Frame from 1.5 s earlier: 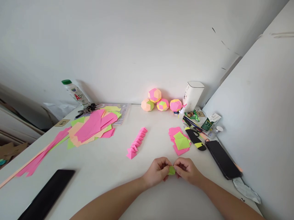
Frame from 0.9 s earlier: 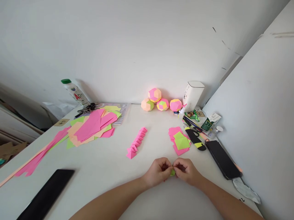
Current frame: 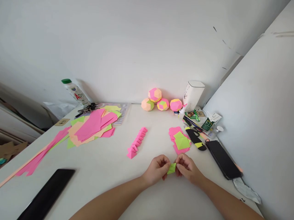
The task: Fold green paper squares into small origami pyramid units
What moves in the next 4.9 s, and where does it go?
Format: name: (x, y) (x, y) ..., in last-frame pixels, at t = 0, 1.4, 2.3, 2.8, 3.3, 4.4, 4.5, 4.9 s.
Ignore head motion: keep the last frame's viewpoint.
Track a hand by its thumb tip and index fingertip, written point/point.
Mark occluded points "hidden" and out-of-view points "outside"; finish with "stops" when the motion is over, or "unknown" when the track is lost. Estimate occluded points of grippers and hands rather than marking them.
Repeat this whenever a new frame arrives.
small green origami pyramid unit: (172, 169) (171, 170) (171, 171) (171, 171) (172, 166) (173, 165) (173, 164) (173, 161)
right hand: (176, 165)/(178, 164) (174, 166)/(175, 170) (174, 166)/(175, 171) (174, 166)/(175, 170) (176, 163)/(176, 168) (176, 161)/(173, 163) (177, 160)/(174, 161) (178, 159)/(175, 158)

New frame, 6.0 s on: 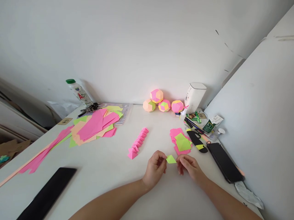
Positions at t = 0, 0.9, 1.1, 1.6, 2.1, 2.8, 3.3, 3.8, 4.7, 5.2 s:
small green origami pyramid unit: (171, 159) (172, 160) (172, 160) (175, 161) (176, 160) (176, 156) (155, 130) (154, 127) stops
left hand: (166, 160)/(165, 160) (163, 161)/(166, 161) (163, 161)/(166, 161) (167, 161)/(171, 161) (168, 161)/(172, 160) (175, 185)/(170, 187) (176, 187)/(171, 187) (177, 186)/(177, 186) stops
right hand: (180, 158)/(178, 165) (176, 163)/(178, 166) (176, 162)/(177, 164) (177, 162)/(179, 166) (179, 159)/(179, 163) (178, 156)/(178, 160) (158, 129)/(159, 132) (156, 129)/(154, 127) (147, 141)/(142, 136) (145, 146)/(139, 141)

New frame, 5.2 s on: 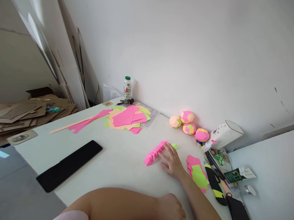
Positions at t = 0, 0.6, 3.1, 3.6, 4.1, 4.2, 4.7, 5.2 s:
right hand: (162, 162)/(158, 154) (154, 172)/(150, 160) (191, 184)/(194, 172) (191, 184)/(193, 173) (192, 184)/(195, 175) (193, 183)/(194, 176) (193, 182)/(198, 174) (196, 181)/(200, 174)

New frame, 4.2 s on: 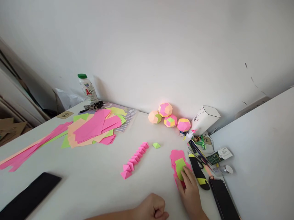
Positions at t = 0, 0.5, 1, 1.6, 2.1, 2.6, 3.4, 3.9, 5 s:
green paper square: (181, 172) (181, 174) (183, 178) (179, 186) (179, 184) (179, 182) (180, 182) (177, 179) (179, 180)
left hand: (166, 217)/(155, 216) (168, 213)/(155, 209) (171, 215)/(156, 209) (171, 212)/(156, 208) (169, 215)/(154, 205) unknown
right hand: (177, 179)/(179, 171) (178, 177)/(183, 167) (181, 176)/(184, 167) (183, 179)/(179, 177) (184, 180)/(180, 178) (183, 180)/(180, 177) (184, 178)/(181, 173) (182, 176)/(179, 172) (185, 179)/(184, 182)

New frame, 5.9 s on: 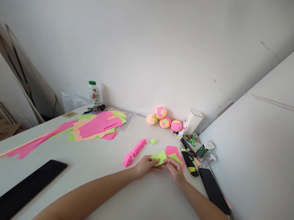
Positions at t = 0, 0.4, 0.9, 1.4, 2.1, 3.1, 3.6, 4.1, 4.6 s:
green paper square: (159, 158) (160, 158) (162, 159) (160, 160) (160, 164) (157, 168) (159, 162) stops
left hand: (161, 161)/(164, 163) (156, 153)/(163, 162) (157, 156)/(158, 162) (157, 159)/(155, 163) (155, 159)/(158, 154) (158, 160)/(158, 167) (158, 160)/(160, 167) (160, 163)/(160, 167) (159, 161)/(157, 165)
right hand: (167, 163)/(164, 163) (164, 157)/(163, 159) (166, 159)/(167, 165) (164, 162)/(165, 168) (164, 167)/(165, 169) (160, 169)/(157, 169) (161, 164)/(162, 169) (160, 163)/(162, 162) (160, 164)/(161, 169)

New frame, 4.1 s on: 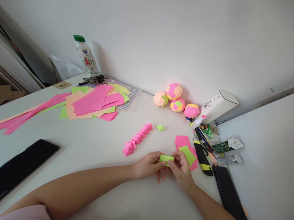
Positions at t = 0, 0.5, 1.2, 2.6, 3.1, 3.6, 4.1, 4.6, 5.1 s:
right hand: (169, 160)/(171, 156) (168, 160)/(169, 164) stops

